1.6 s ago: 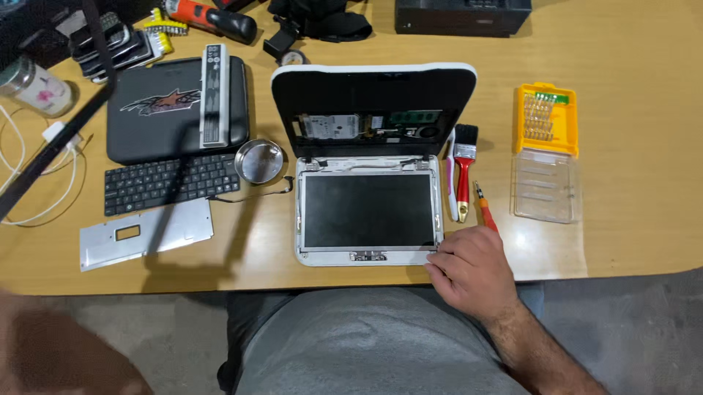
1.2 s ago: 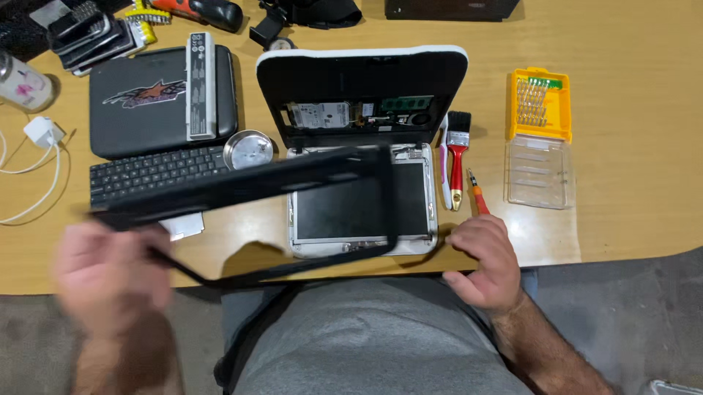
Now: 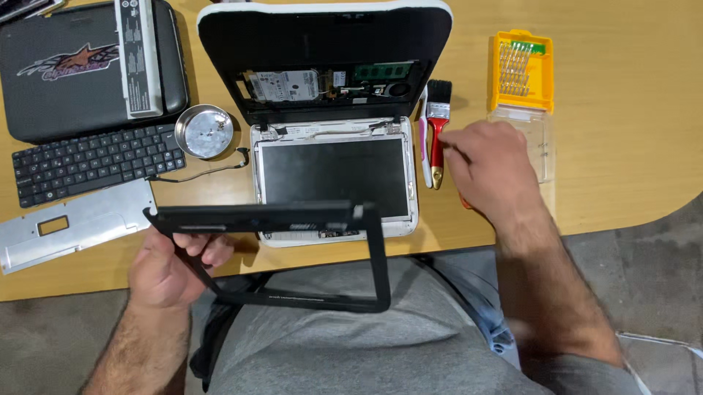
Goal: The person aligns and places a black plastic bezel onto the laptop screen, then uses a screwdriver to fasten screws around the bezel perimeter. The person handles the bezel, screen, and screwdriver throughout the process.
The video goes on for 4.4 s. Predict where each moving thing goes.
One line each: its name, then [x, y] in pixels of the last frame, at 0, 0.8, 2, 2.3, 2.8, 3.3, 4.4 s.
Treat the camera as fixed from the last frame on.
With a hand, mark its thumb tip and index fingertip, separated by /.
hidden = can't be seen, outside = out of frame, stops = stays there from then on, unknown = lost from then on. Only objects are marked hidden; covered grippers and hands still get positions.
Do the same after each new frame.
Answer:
black plastic screen bezel: [280, 255] [325, 312] [340, 311] [343, 307] [337, 306] stops
red-handled paintbrush: [437, 129] [447, 101] [379, 226] [380, 219] [445, 172] [455, 165] [419, 145]
left hand: [162, 233]/[188, 250] outside/[202, 361] [270, 314]/[276, 277] [280, 302]/[280, 277] [277, 293]/[278, 274] [281, 285]/[279, 272] [272, 292]/[276, 277]
right hand: [450, 151]/[441, 140] [455, 121]/[440, 110] [377, 234]/[363, 227] [376, 225]/[367, 224] [430, 171]/[415, 168] [447, 159]/[439, 166] [413, 151]/[410, 147]

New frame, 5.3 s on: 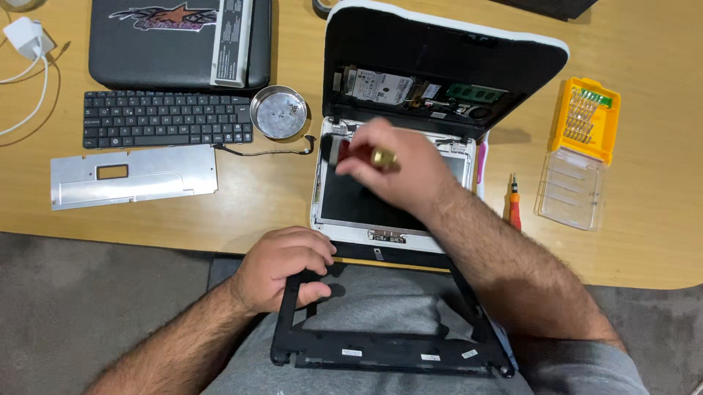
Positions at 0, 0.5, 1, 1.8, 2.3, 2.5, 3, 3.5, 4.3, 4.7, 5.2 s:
black plastic screen bezel: [388, 311] [390, 318] [385, 314] [380, 317] [381, 285] [390, 239] [400, 198] [400, 199] [398, 189] stops
red-handled paintbrush: [358, 154] [370, 236] [580, 170] [508, 160] stops
left hand: [333, 290]/[321, 276] [331, 289]/[325, 276] [332, 284]/[328, 273] [314, 314]/[328, 269] [303, 276]/[304, 273] [316, 224]/[326, 232] [340, 209]/[316, 152] [331, 203]/[322, 149] [335, 191]/[329, 146] [331, 186]/[328, 149] [334, 249]/[339, 188]
right hand: [338, 167]/[347, 148] [359, 257]/[364, 241] [577, 187]/[580, 174] [522, 206]/[502, 168] [519, 297]/[479, 257] [482, 293]/[474, 252] [482, 222]/[498, 193] [465, 230]/[474, 197] [460, 217]/[468, 182] [458, 215]/[464, 179] [452, 236]/[464, 197]

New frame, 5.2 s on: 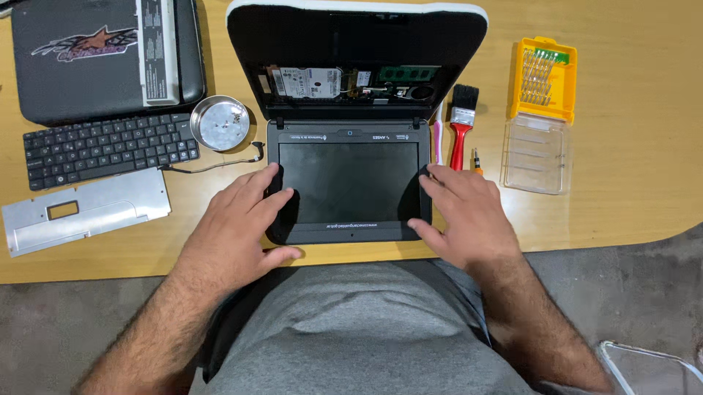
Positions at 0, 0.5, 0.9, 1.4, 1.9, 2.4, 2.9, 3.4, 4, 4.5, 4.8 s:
black plastic screen bezel: [349, 183] [351, 185] [351, 185] [349, 182] [347, 181] [348, 181] [350, 182] [353, 171] [351, 168] stops
left hand: [295, 254]/[289, 192] [300, 242]/[297, 222] [304, 236]/[300, 223] [324, 237]/[307, 221] [318, 236]/[301, 224] [293, 239]/[263, 184] [291, 253]/[264, 177] [296, 221]/[296, 217] [313, 208]/[311, 212] [292, 207]/[300, 208] [278, 205]/[281, 209]
right hand: [416, 222]/[423, 181] [407, 242]/[407, 229] [404, 236]/[409, 238] [393, 245]/[390, 238] [356, 255]/[353, 247] [396, 248]/[391, 233] [396, 241]/[391, 233] [410, 223]/[404, 221] [414, 207]/[409, 211] [408, 206]/[400, 208] [405, 206]/[395, 212]

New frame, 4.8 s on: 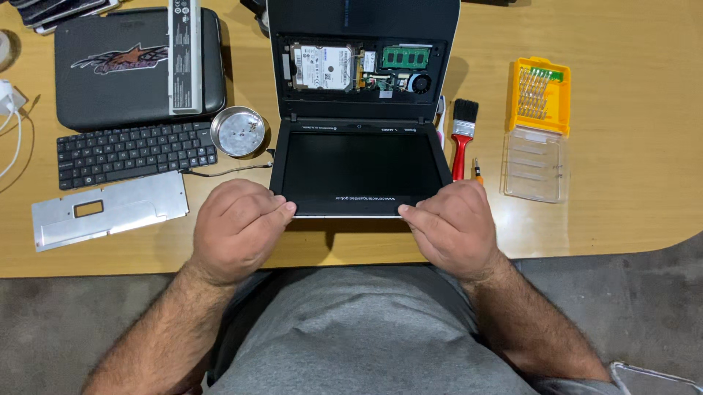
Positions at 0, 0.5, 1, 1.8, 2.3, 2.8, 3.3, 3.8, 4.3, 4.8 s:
black plastic screen bezel: [362, 168] [361, 166] [364, 168] [362, 180] [360, 184] [360, 186] [362, 187] [356, 197] stops
white and black laptop: [360, 118] [359, 117] [358, 119] [358, 126] [358, 127] [357, 127] [358, 128] [355, 139] [358, 143] [359, 145]
left hand: [291, 203]/[293, 206] [297, 201]/[305, 202] [287, 200]/[291, 210] [249, 199]/[266, 176] [281, 218]/[292, 218] [280, 212]/[283, 222] [284, 191]/[287, 199] [281, 206]/[269, 182] [299, 209]/[285, 173] [299, 211]/[286, 174]
right hand: [409, 207]/[400, 212] [403, 200]/[397, 203] [312, 214]/[309, 210] [318, 249]/[315, 238] [391, 241]/[397, 214] [428, 228]/[424, 222] [428, 225]/[430, 227] [421, 246]/[419, 236] [415, 244]/[428, 213] [411, 203]/[423, 174]

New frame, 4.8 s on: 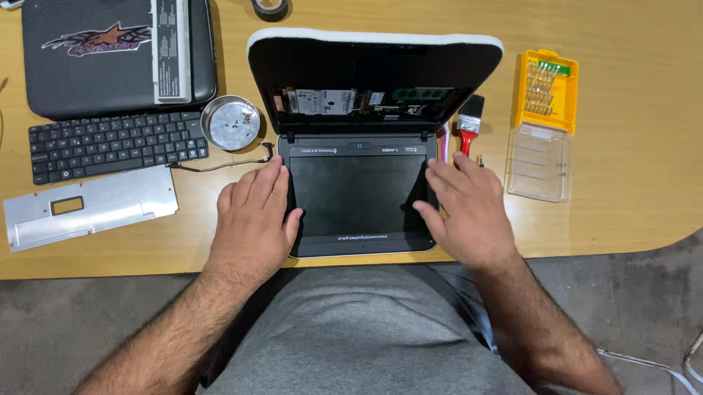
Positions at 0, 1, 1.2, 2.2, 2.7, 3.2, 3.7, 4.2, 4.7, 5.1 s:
left hand: [298, 210]/[284, 171] [300, 211]/[285, 171] [300, 210]/[284, 171] [302, 213]/[289, 172] [301, 213]/[287, 171] [292, 211]/[274, 166] [269, 182]/[282, 161] [271, 182]/[281, 165] [277, 178]/[284, 162] [282, 173]/[280, 162]
right hand: [414, 203]/[427, 173] [399, 176]/[411, 139] [400, 177]/[408, 139] [321, 186]/[322, 144] [296, 181]/[296, 144] [288, 183]/[283, 146] [288, 174]/[283, 146] [285, 182]/[277, 161] [291, 206]/[284, 192] [285, 225]/[284, 215]

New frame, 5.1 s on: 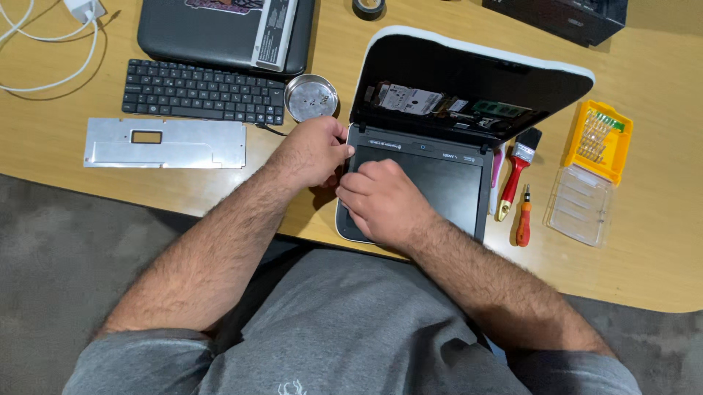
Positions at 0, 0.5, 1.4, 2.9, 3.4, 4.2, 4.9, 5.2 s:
black plastic screen bezel: [415, 190] [419, 188] [422, 190] [414, 190] [413, 191] [418, 190] [434, 191] [434, 200]
white and black laptop: [426, 138] [428, 137] [422, 137] [421, 142] [420, 142] [421, 140] [444, 141] [439, 139]
left hand: [348, 153]/[345, 144] [350, 152]/[347, 138] [358, 163]/[349, 130] [361, 156]/[356, 121] [365, 154]/[358, 118] [367, 156]/[358, 120] [450, 50]/[436, 28] [397, 29]/[377, 24]
right hand: [340, 201]/[339, 192] [335, 233]/[346, 224] [472, 230]/[491, 207] [477, 177]/[484, 157] [483, 186]/[482, 171] [484, 188]/[489, 171] [481, 230]/[491, 201] [487, 241]/[497, 204]

